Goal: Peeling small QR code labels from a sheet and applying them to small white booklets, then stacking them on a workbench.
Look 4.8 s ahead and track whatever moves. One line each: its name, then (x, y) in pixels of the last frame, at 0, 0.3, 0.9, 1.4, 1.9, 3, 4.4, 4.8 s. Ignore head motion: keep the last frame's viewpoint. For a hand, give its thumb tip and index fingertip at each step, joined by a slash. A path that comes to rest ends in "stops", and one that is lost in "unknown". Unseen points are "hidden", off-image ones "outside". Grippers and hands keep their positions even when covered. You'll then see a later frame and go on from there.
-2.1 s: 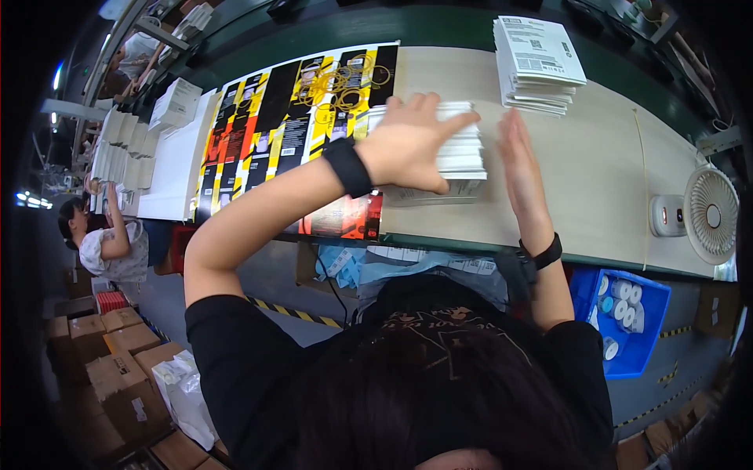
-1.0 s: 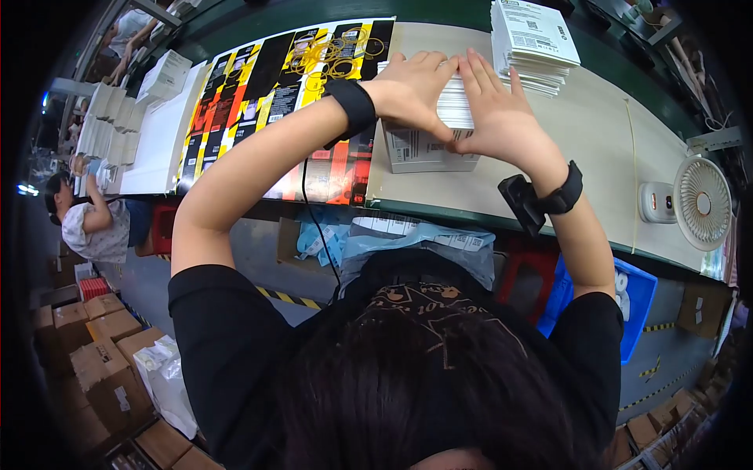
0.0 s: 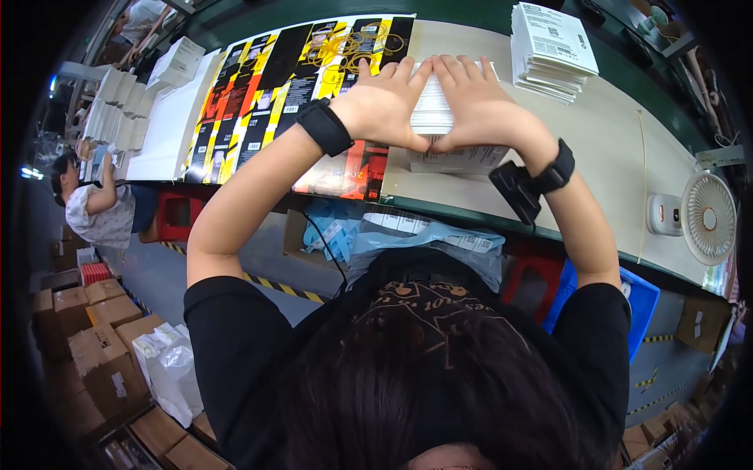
yellow rubber band: hidden hidden hidden (350, 50) (338, 47) (388, 83) hidden (391, 100)
left hand: (420, 146)/(425, 63) (416, 138)/(420, 61) (364, 75)/(360, 70) (348, 47)/(351, 53) (313, 38)/(331, 30) (401, 100)/(379, 68) (430, 148)/(434, 94) (432, 159)/(438, 112)

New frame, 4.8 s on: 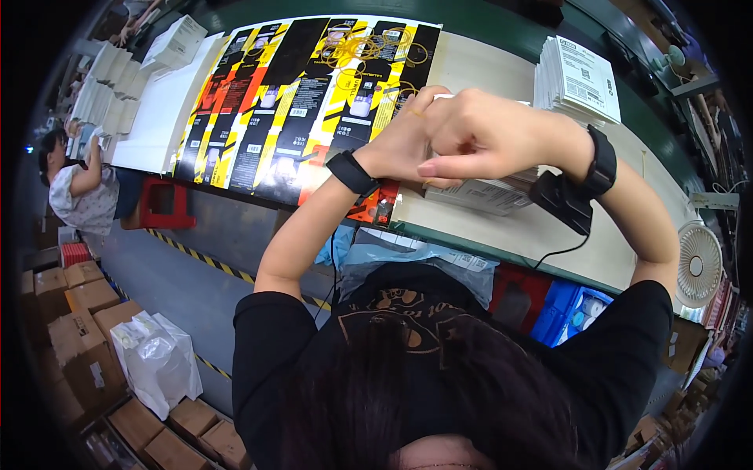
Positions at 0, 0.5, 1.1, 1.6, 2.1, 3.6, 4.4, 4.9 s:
stack of white booklets: (482, 159) (487, 152) (484, 154) (481, 152) (476, 147) (490, 131) stops
yellow rubber band: (421, 123) (465, 129) (489, 165) (483, 192) (471, 191) (481, 166) (478, 168) (476, 174)
left hand: (451, 188)/(463, 139) (453, 187)/(469, 110) (450, 188)/(467, 112) (444, 183)/(463, 109) (442, 182)/(445, 92) (450, 180)/(433, 94) (409, 84)/(442, 86) (403, 96)/(409, 75)
right hand: (432, 170)/(464, 152) (466, 69)/(514, 92) (561, 124)/(556, 163) (555, 213)/(547, 213) (514, 191)/(510, 196) (551, 116)/(510, 98) (574, 120)/(534, 100) (581, 141)/(553, 111)

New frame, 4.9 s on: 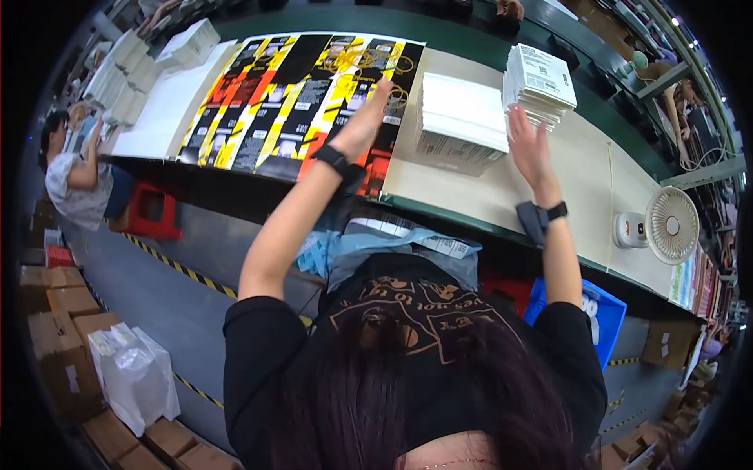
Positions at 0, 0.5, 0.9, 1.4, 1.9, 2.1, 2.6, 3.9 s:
stack of white booklets: (462, 121) (457, 122) (460, 114) (452, 45) (458, 52) stops
stack of white booklets: (539, 85) (539, 85) (539, 85) (539, 85) (539, 85) (539, 85) (534, 89) (501, 131)
yellow rubber band: (454, 156) (450, 160) (456, 141) (481, 28) (483, 34) (479, 30) (479, 30) hidden
left hand: (393, 88)/(396, 80) (421, 157)/(421, 75) (427, 133)/(426, 61) (438, 17)/(435, 36) (434, 28)/(422, 43) (446, 28)/(431, 19) (536, 72)/(522, 84) (462, 179)/(463, 100)
right hand: (541, 124)/(517, 109) (473, 179)/(488, 109) (480, 160)/(495, 97) (497, 39)/(475, 50) (492, 50)/(482, 55) (530, 91)/(522, 78) (560, 80)/(542, 95) (491, 149)/(521, 85)

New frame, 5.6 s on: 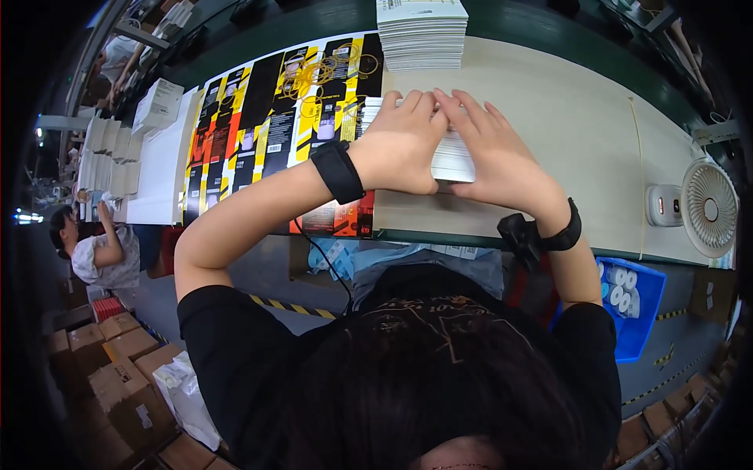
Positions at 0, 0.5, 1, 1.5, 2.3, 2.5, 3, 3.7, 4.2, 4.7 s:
yellow rubber band: (364, 109) (364, 109) (364, 109) (375, 111) (376, 114) (378, 112) (305, 82) (376, 176) (387, 145) (403, 175)
left hand: (430, 174)/(448, 110) (395, 180)/(415, 98) (348, 124)/(350, 92) (365, 126)/(367, 122) (371, 127)/(368, 127) (365, 118)/(365, 117) (290, 83)/(308, 56) (381, 179)/(384, 84) (398, 179)/(391, 81) (395, 179)/(394, 89)
right hand: (452, 190)/(448, 97) (454, 174)/(425, 102) (428, 169)/(405, 101) (431, 172)/(404, 101) (434, 174)/(403, 100) (433, 174)/(401, 100) (434, 171)/(403, 98) (433, 170)/(403, 99) (415, 177)/(382, 122) (399, 169)/(416, 147)

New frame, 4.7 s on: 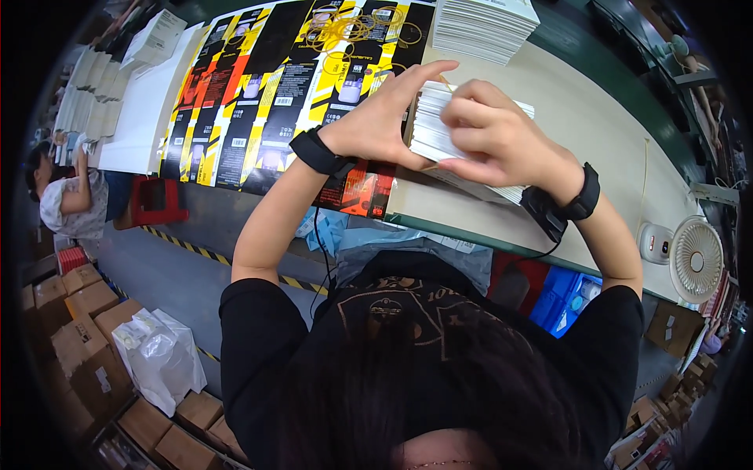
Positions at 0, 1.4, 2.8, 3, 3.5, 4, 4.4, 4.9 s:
stack of white booklets: (468, 135) (454, 137) (464, 125) (461, 129) (466, 127) (465, 119) (511, 99) (582, 77)
yellow rubber band: (440, 162) hidden (454, 167) hidden hidden hidden (525, 120) (581, 73)
left hand: (431, 164)/(457, 70) (420, 165)/(452, 87) (423, 73)/(435, 77) (458, 107)/(423, 51) (465, 165)/(464, 65) (450, 152)/(502, 86) (512, 103)/(531, 44) (579, 60)/(574, 63)
right hand: (447, 158)/(469, 139) (496, 214)/(501, 205) (536, 111)/(500, 96) (512, 107)/(504, 76) (495, 128)/(499, 77) (534, 139)/(537, 96) (596, 177)/(569, 136) (620, 96)/(592, 84)

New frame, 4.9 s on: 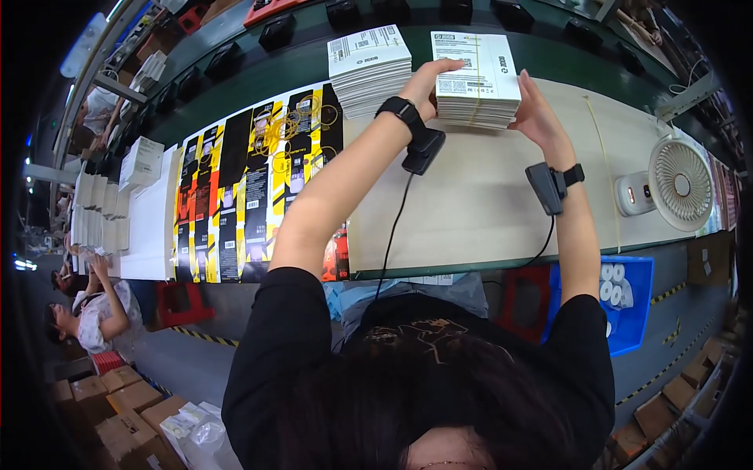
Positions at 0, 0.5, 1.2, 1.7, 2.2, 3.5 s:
stack of white booklets: (475, 79) (470, 66) (458, 73) (442, 137) stops
yellow rubber band: (479, 73) (473, 59) (463, 64) hidden hidden hidden
blue backing strip with white labels: (418, 281) (418, 281) (418, 281) (418, 281) (445, 286) (283, 293)
left hand: (463, 65)/(468, 69) (336, 94)/(342, 96) (331, 59)/(349, 65) (358, 321)/(363, 299) (435, 295)/(440, 277) (272, 294)/(275, 293)
right hand: (521, 73)/(498, 76) (493, 54)/(485, 66) (499, 40)/(481, 46) (541, 296)/(514, 264) (453, 292)/(448, 280) (390, 237)/(391, 239)

